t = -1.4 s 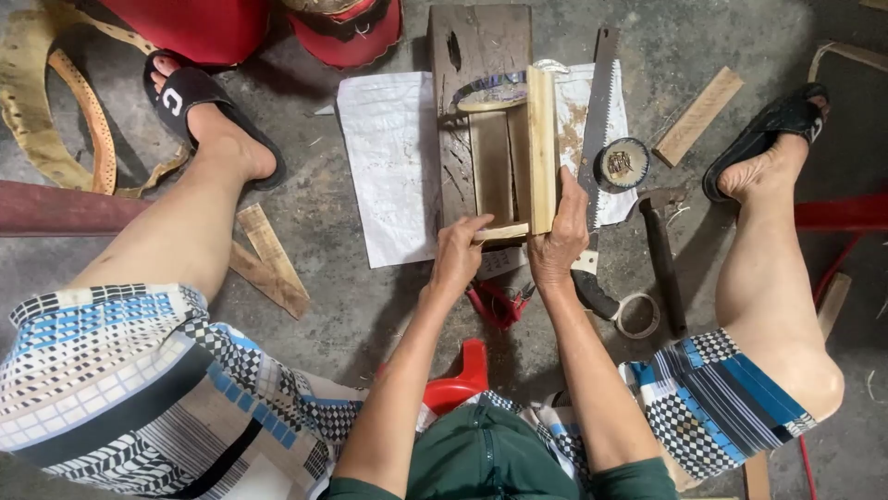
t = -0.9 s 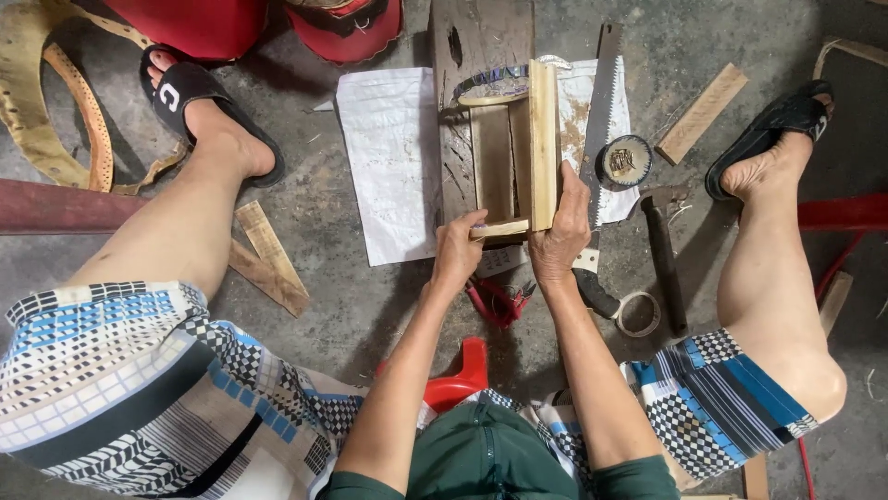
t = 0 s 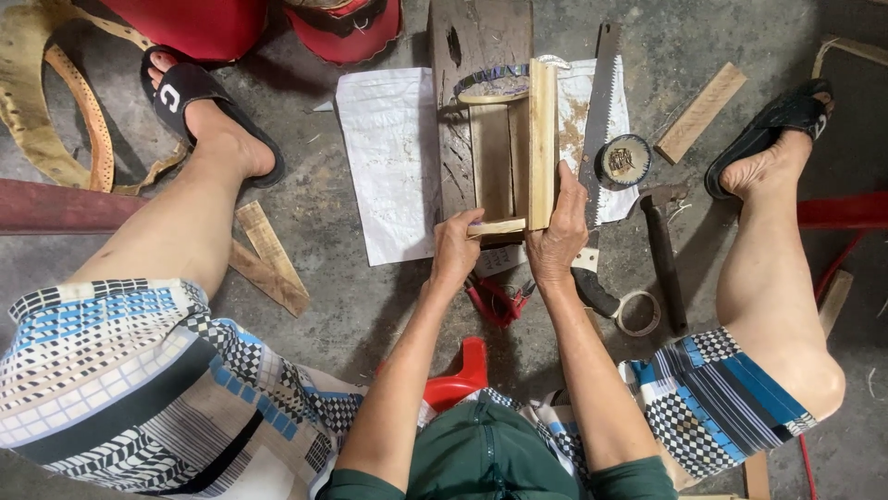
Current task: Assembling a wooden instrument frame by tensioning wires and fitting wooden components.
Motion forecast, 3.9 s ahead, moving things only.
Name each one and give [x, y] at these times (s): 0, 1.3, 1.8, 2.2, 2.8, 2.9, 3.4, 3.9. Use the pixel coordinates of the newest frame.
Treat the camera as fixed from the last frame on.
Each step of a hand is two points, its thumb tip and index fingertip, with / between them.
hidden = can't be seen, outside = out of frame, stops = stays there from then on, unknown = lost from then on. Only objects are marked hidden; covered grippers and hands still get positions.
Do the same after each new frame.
wooden slat instrument frame: [511, 153] [495, 167] [498, 177] [503, 165] stops
left hand: [477, 237]/[484, 212] [474, 230]/[475, 230] [479, 241]/[473, 236] [476, 226]/[474, 227] [468, 226]/[481, 219] stops
right hand: [528, 190]/[561, 161] [562, 297]/[572, 272] [566, 298]/[572, 279] [539, 279]/[544, 271] [552, 257]/[552, 248] [556, 253]/[556, 243] [603, 215]/[603, 205] [620, 170]/[620, 169]

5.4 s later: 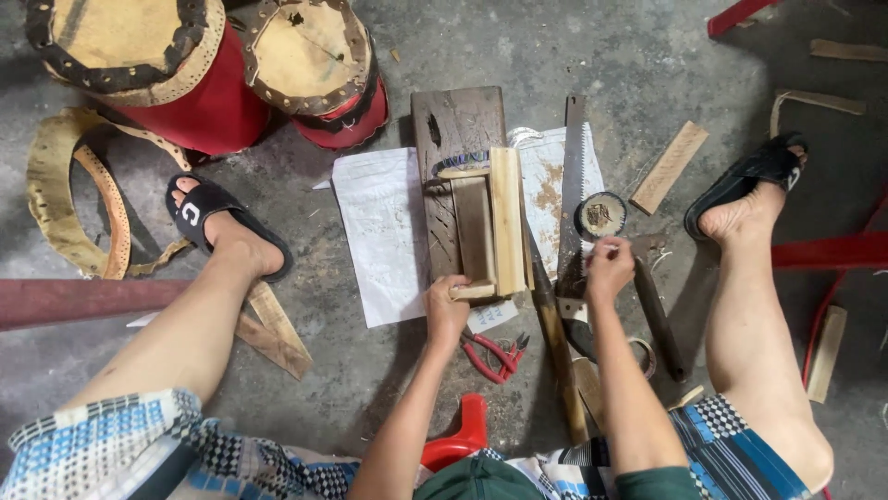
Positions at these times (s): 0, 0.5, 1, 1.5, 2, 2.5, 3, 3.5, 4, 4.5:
left hand: [464, 289]/[470, 284] [460, 293]/[466, 286] [457, 299]/[466, 291] [456, 304]/[468, 293] [458, 301]/[468, 292] [460, 302]/[469, 294] [462, 304]/[464, 288] [462, 305]/[465, 294] [463, 305]/[456, 293] [467, 318]/[462, 321]
right hand: [597, 242]/[597, 242] [533, 317]/[536, 307] [492, 306]/[489, 306] [500, 304]/[497, 311] [502, 304]/[501, 311] [500, 306]/[500, 318] [502, 308]/[503, 314] [500, 309]/[497, 316] stops

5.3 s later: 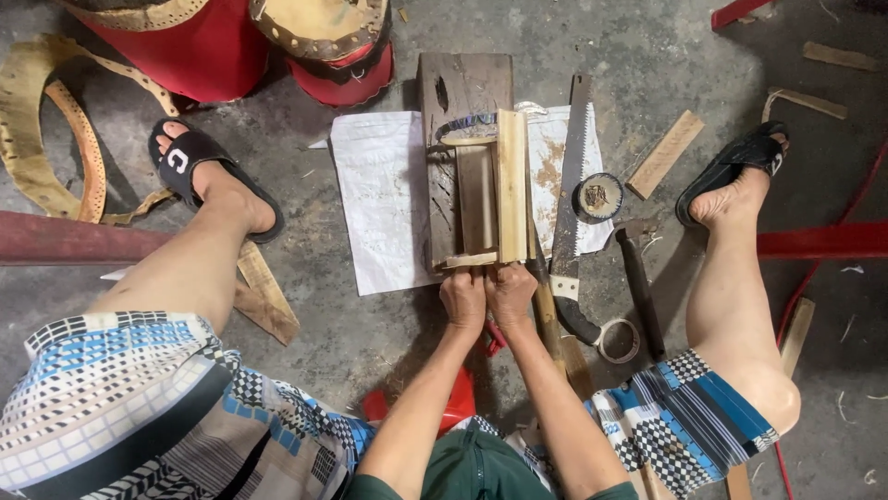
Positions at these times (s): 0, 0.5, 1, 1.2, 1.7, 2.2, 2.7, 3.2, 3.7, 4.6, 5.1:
red-handled pliers: [494, 339] [494, 339] [494, 339] [494, 339] [498, 336] [500, 333] [496, 300] [503, 299] [497, 294] [495, 291] [502, 294]
right hand: [497, 269]/[494, 282] [495, 271]/[494, 280] [499, 272]/[487, 271] [499, 275]/[488, 273] [470, 351]/[484, 310] [490, 352]/[515, 339] [493, 322]/[511, 288] [498, 316]/[518, 283] [495, 313]/[513, 281] stops

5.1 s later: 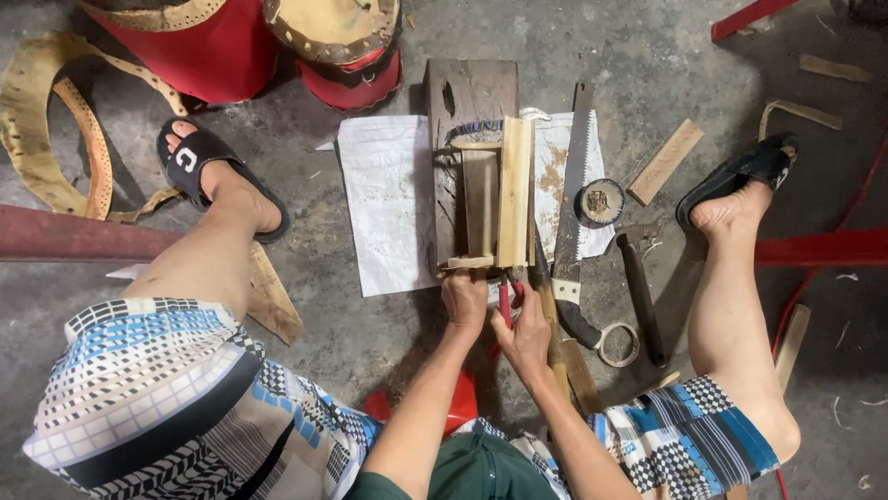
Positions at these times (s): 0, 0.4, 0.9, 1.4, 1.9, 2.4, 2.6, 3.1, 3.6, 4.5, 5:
left hand: [479, 267]/[476, 275] [480, 266]/[478, 275] [481, 267]/[478, 274] [482, 263]/[479, 272] [481, 264]/[477, 273] [481, 262]/[477, 266] [480, 261]/[475, 248] [477, 262]/[478, 265] [480, 259]/[472, 249] [481, 268]/[482, 247] [477, 279]/[482, 257]

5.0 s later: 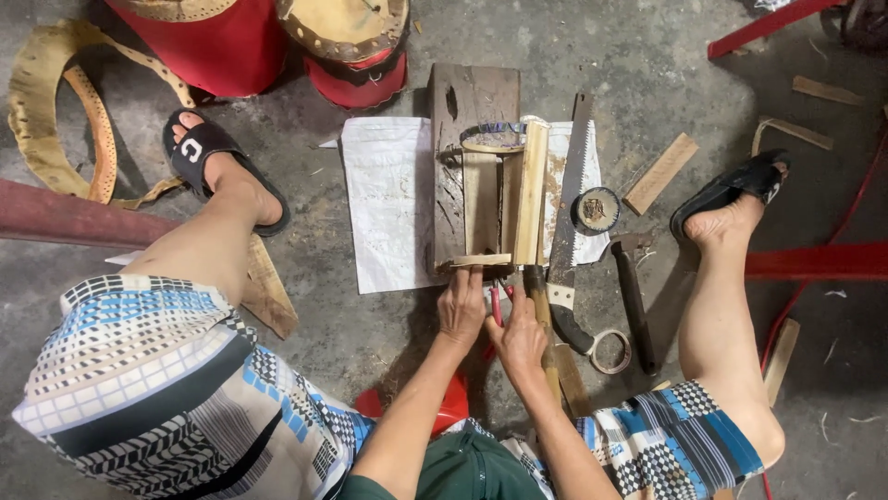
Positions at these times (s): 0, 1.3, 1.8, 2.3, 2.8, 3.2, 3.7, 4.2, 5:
left hand: [474, 283]/[480, 260] [475, 273]/[477, 275] [477, 269]/[466, 250] [478, 267]/[465, 247] [486, 267]/[472, 251] [484, 268]/[469, 251] [483, 267]/[471, 253] [475, 275]/[476, 264] [474, 267]/[481, 254]

